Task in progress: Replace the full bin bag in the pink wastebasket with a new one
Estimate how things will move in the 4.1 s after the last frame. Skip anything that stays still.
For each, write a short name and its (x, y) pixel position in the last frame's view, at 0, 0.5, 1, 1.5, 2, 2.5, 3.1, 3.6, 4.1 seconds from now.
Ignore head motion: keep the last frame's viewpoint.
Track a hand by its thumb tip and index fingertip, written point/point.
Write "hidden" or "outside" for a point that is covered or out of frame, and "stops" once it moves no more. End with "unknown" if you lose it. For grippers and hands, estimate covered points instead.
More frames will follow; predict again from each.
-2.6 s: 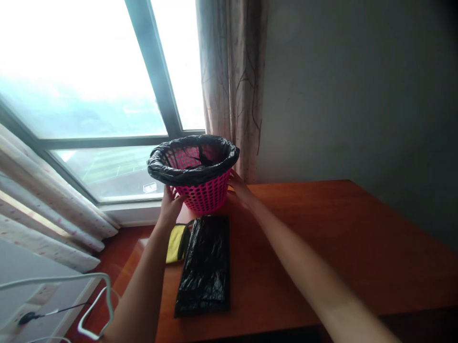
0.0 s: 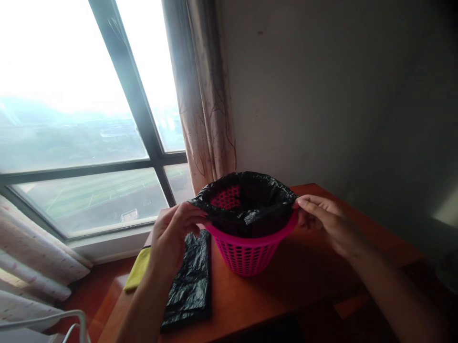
full black bin bag with red drawstring: (245, 206) (245, 206) (247, 205) (246, 201) (246, 203) (246, 201) (241, 200) (238, 200) (245, 194)
right hand: (302, 200)/(297, 208) (278, 187)/(277, 193) (270, 174)/(275, 180) (265, 169)/(267, 174) (259, 173)/(253, 168) (274, 170)/(273, 168) (288, 182)/(290, 184) (289, 173)/(289, 170) (279, 81)/(276, 71)

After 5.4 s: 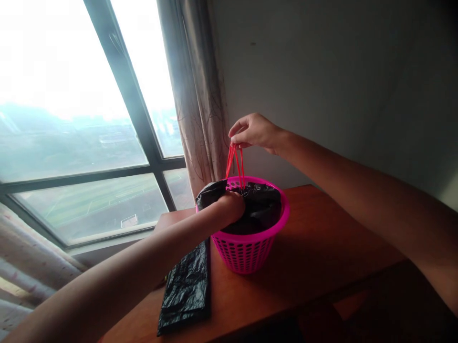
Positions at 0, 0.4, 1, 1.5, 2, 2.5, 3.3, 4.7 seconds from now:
left hand: (241, 206)/(244, 207) (264, 195)/(255, 190) (241, 159)/(245, 160) (250, 166)/(255, 173) (235, 160)/(237, 161) (243, 164)/(237, 166) (235, 174)/(237, 182) (193, 176)/(193, 187)
right hand: (226, 142)/(231, 135) (236, 132)/(241, 127) (238, 138)/(235, 131) (226, 153)/(225, 151) (237, 169)/(234, 165) (244, 171)/(247, 176) (246, 171)/(250, 176) (280, 170)/(280, 171)

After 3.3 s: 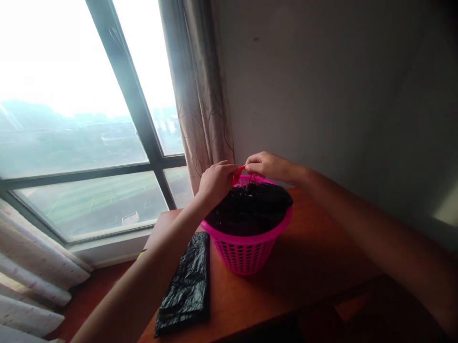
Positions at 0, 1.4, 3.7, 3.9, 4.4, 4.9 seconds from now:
full black bin bag with red drawstring: (248, 209) (241, 202) (332, 168) (327, 178) (324, 232) (327, 229)
left hand: (235, 173)/(237, 182) (192, 175)/(192, 186) (250, 303)/(251, 312) (251, 302)/(252, 313) (252, 304)/(253, 313) (251, 305)/(254, 316)
right hand: (247, 170)/(251, 175) (282, 169)/(282, 171) (326, 106)/(329, 108) (332, 122)/(332, 122) (309, 210)/(306, 211) (323, 209)/(309, 196)

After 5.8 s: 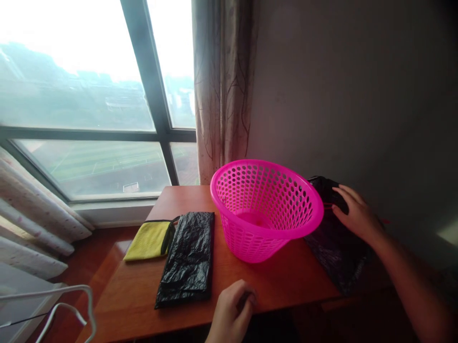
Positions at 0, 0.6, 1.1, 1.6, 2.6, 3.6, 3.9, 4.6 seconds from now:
pink plastic wastebasket: (263, 211) (264, 210) (257, 203) stops
full black bin bag with red drawstring: (342, 236) (354, 221) stops
yellow cloth with dark edging: (150, 240) (150, 240) (150, 240) (150, 240) (151, 228) (308, 241) (278, 197) (269, 219)
left hand: (251, 297)/(256, 306) (240, 261)/(227, 236) (241, 246)/(224, 221) (209, 239)/(208, 227) (147, 226)/(137, 224) (259, 278)/(256, 277) (262, 287)/(260, 288) (239, 208)/(238, 214)
right hand: (332, 205)/(331, 190) (282, 251)/(288, 230) (271, 240)/(280, 219) (279, 250)/(283, 231) (282, 255)/(281, 240) (322, 223)/(318, 207) (294, 212)/(285, 201) (269, 218)/(264, 208)

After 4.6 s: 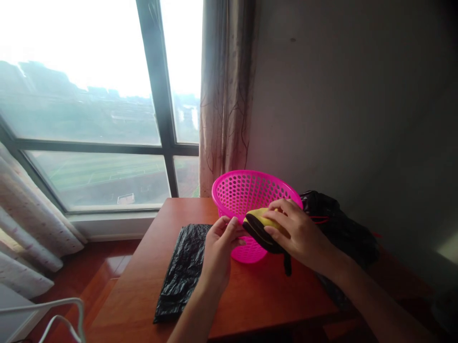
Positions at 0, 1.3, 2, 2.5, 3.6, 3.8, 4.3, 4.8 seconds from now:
pink plastic wastebasket: (255, 214) (259, 223) (260, 225) (258, 224) (254, 225) (254, 224) (257, 221) (253, 224)
yellow cloth with dark edging: (267, 229) (260, 242) (276, 248) (272, 242) (271, 247) (268, 244) (255, 241) (269, 250)
left hand: (241, 219)/(239, 224) (240, 232)/(242, 256) (219, 205)/(208, 219) (216, 213)/(221, 227) (212, 201)/(210, 213) (212, 214)/(214, 224) (235, 234)/(234, 240) (208, 211)/(204, 215)
right hand: (267, 228)/(263, 219) (258, 245)/(269, 248) (276, 253)/(283, 253) (275, 246)/(273, 244) (267, 251)/(283, 251) (264, 248)/(279, 249) (258, 241)/(267, 249) (265, 256)/(279, 254)

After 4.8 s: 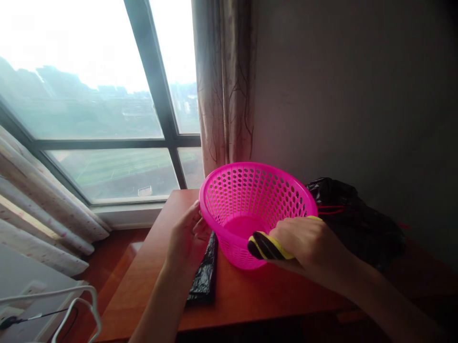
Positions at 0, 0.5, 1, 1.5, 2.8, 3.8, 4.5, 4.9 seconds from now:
yellow cloth with dark edging: (270, 246) (264, 241) (266, 245) (281, 243) (283, 244) (273, 240) (275, 241) (271, 238)
left hand: (203, 205)/(198, 209) (211, 234)/(212, 231) (234, 240)/(242, 252) (215, 206)/(214, 219) (217, 214)/(217, 227) (241, 231)/(244, 244) (209, 201)/(206, 209) (238, 237)/(238, 234)
right hand: (265, 255)/(282, 252) (259, 247)/(277, 246) (262, 248)/(279, 251) (276, 253)/(290, 248) (279, 251)/(290, 248) (271, 246)/(284, 246) (270, 247)/(284, 245) (265, 244)/(280, 244)

